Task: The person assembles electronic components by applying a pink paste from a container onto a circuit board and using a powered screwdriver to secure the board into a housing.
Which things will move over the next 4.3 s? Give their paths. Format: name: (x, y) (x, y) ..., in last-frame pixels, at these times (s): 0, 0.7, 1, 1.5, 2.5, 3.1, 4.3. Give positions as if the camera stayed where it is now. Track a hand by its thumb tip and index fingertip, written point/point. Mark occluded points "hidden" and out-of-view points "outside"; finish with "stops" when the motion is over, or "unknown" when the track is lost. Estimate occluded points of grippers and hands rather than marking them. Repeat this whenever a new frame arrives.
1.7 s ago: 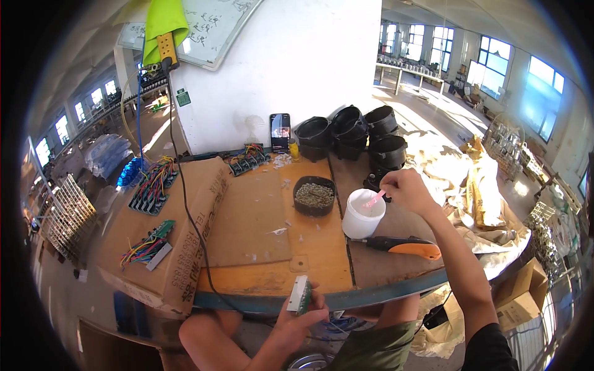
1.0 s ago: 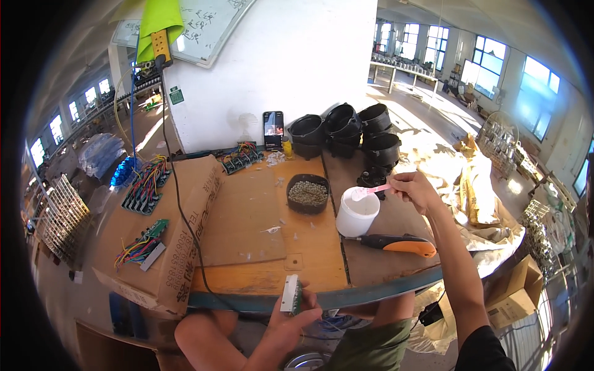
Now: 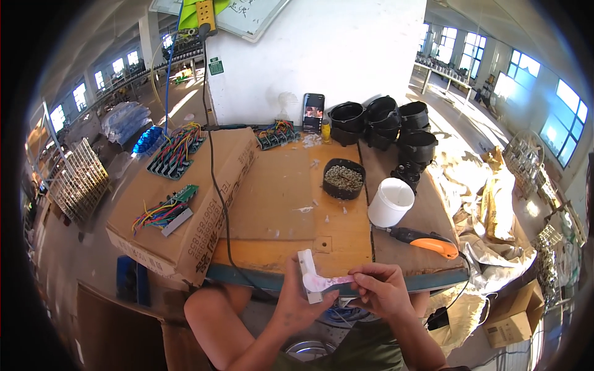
pink plastic spatula: (333, 281) (388, 235) (412, 187) (413, 190) (415, 195) (343, 281) (353, 271)
left hand: (338, 294)/(313, 256) (339, 298)/(322, 261) (330, 292)/(327, 261) (325, 296)/(322, 264) (338, 290)/(320, 254) (339, 292)/(315, 258) (345, 301)/(328, 262)
right hand: (358, 276)/(351, 271) (413, 232)/(404, 230) (431, 179)/(428, 182) (403, 191)/(401, 193) (436, 199)/(432, 200) (374, 272)/(370, 267) (382, 266)/(378, 263)

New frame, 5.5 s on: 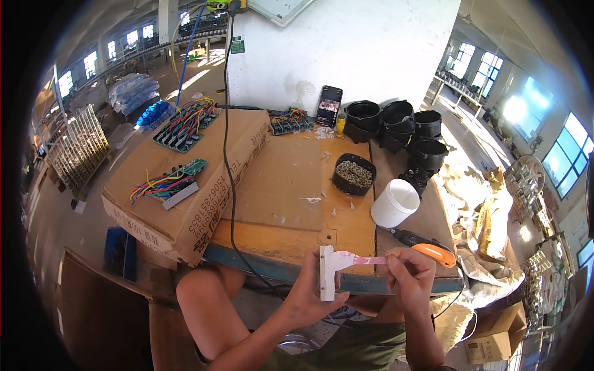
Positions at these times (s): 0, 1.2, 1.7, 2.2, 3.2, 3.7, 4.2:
pink plastic spatula: (360, 261) (415, 190) (412, 200) stops
green circuit board with wires and heat sink: (327, 273) (364, 192) (311, 224) (266, 261) (283, 244) (267, 234) (291, 249)
round black housing: hidden hidden hidden hidden (415, 334) (464, 306) (337, 235)
left hand: (347, 295)/(334, 258) (366, 215)/(362, 174) (329, 250)/(320, 210) (291, 284)/(286, 247) (297, 270)/(295, 234) (282, 265)/(280, 231) (331, 284)/(322, 235)
right hand: (393, 259)/(387, 257) (435, 198)/(427, 202) (487, 281)/(483, 279) (391, 336)/(401, 333) (411, 338)/(416, 342) (468, 311)/(454, 311) (331, 291)/(352, 245)

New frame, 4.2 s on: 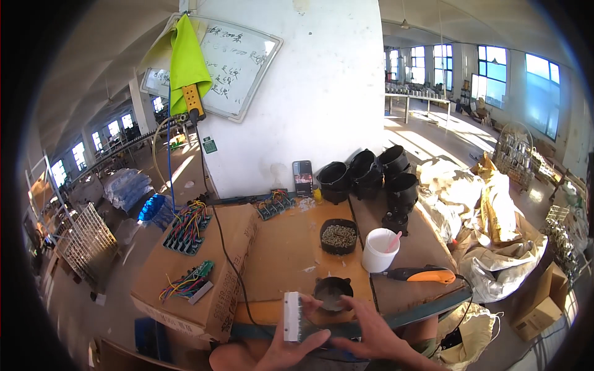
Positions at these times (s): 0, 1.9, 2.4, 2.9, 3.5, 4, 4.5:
green circuit board with wires and heat sink: (292, 316) (355, 276) (337, 291) (329, 297) (339, 299) (350, 295) (350, 295)
round black housing: (333, 294) (333, 296) (330, 300) (332, 302) (340, 297) (350, 291) (350, 291)
left hand: (328, 335)/(311, 301) (343, 325)/(306, 284) (350, 318)/(313, 286) (345, 320)/(311, 295) (350, 317)/(320, 302) (350, 328)/(326, 311) (339, 243)/(334, 236)
right hand: (334, 339)/(342, 300) (379, 272)/(382, 275) (349, 292)/(352, 290) (345, 296)/(346, 292) (351, 292)/(349, 289) (392, 261)/(389, 270) (415, 266)/(405, 286)

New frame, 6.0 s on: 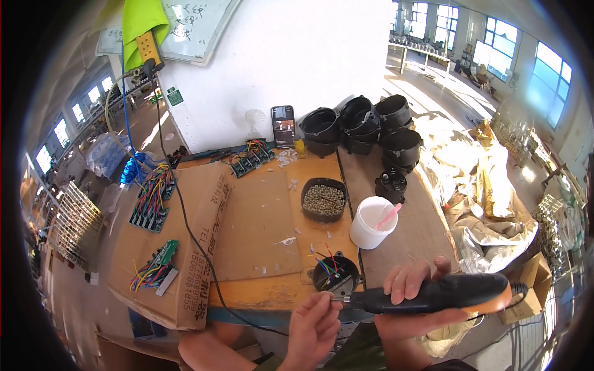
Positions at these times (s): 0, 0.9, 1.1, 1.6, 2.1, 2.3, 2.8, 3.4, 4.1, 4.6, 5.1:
orange and black electric screwdriver: (433, 295) (430, 283) (430, 284) (426, 267) (406, 246) (400, 246) (392, 253) (391, 237) (383, 236) (391, 250) (407, 248)
left hand: (321, 298)/(331, 295) (324, 303)/(328, 300) (326, 308)/(327, 304) (326, 309)/(312, 295) (350, 306)/(321, 278) (351, 304)/(322, 279) (350, 303)/(324, 281) (345, 304)/(323, 282) (344, 304)/(324, 281) (348, 300)/(322, 281) (278, 311)/(279, 302)
right hand: (465, 319)/(441, 256) (452, 282)/(453, 250) (452, 282)/(452, 250) (450, 264)/(449, 236) (358, 262)/(367, 238) (353, 261)/(362, 238) (345, 265)/(353, 245) (344, 258)/(349, 233) (338, 256)/(340, 240) (343, 265)/(344, 237) (379, 273)/(390, 246)

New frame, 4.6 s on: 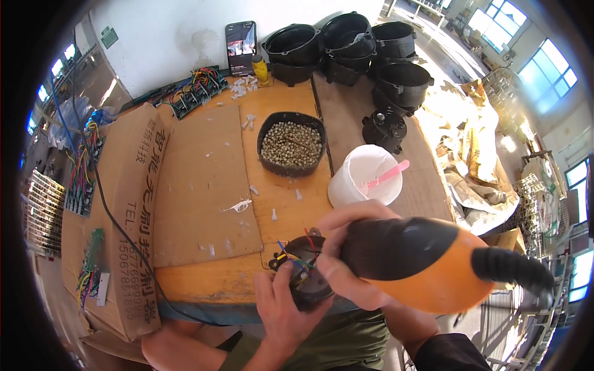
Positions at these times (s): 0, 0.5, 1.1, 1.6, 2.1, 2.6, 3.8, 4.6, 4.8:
orange and black electric screwdriver: (413, 260) (442, 261) (437, 266) (459, 321) (462, 335) (447, 309) (413, 283) (336, 277) (331, 279)
left hand: (328, 290)/(291, 268) (236, 311)/(237, 296) (266, 318)/(275, 306) (300, 329)/(310, 325) (297, 325)/(310, 315) (309, 326)/(276, 283) (326, 289)/(296, 265) (341, 283)/(309, 238) (337, 287)/(311, 248)
right hand: (325, 265)/(327, 221) (389, 294)/(408, 246) (452, 294)/(458, 248) (456, 336)/(470, 292) (474, 353)/(484, 317) (467, 320)/(476, 285) (325, 291)/(332, 257) (279, 309)/(271, 268) (282, 310)/(272, 269)

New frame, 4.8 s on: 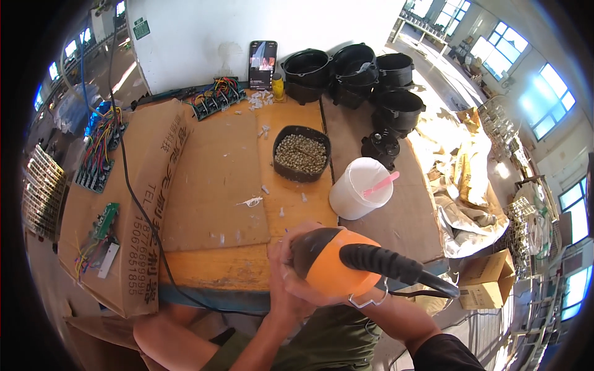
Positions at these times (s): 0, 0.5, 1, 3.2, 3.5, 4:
orange and black electric screwdriver: (335, 261) (421, 226) (408, 218) (423, 253) stops
green circuit board with wires and heat sink: (105, 222) (105, 222) (105, 222) (105, 222) (103, 219) (263, 282)
left hand: (335, 278)/(315, 241) (331, 281)/(293, 238) (334, 281)/(293, 238) (79, 303)/(60, 298) (102, 241)/(81, 213) (152, 292)/(125, 266)
right hand: (290, 286)/(285, 249) (357, 242)/(369, 215) (342, 239)/(353, 211) (136, 217)/(122, 208) (120, 224)/(102, 205) (262, 249)/(237, 280)

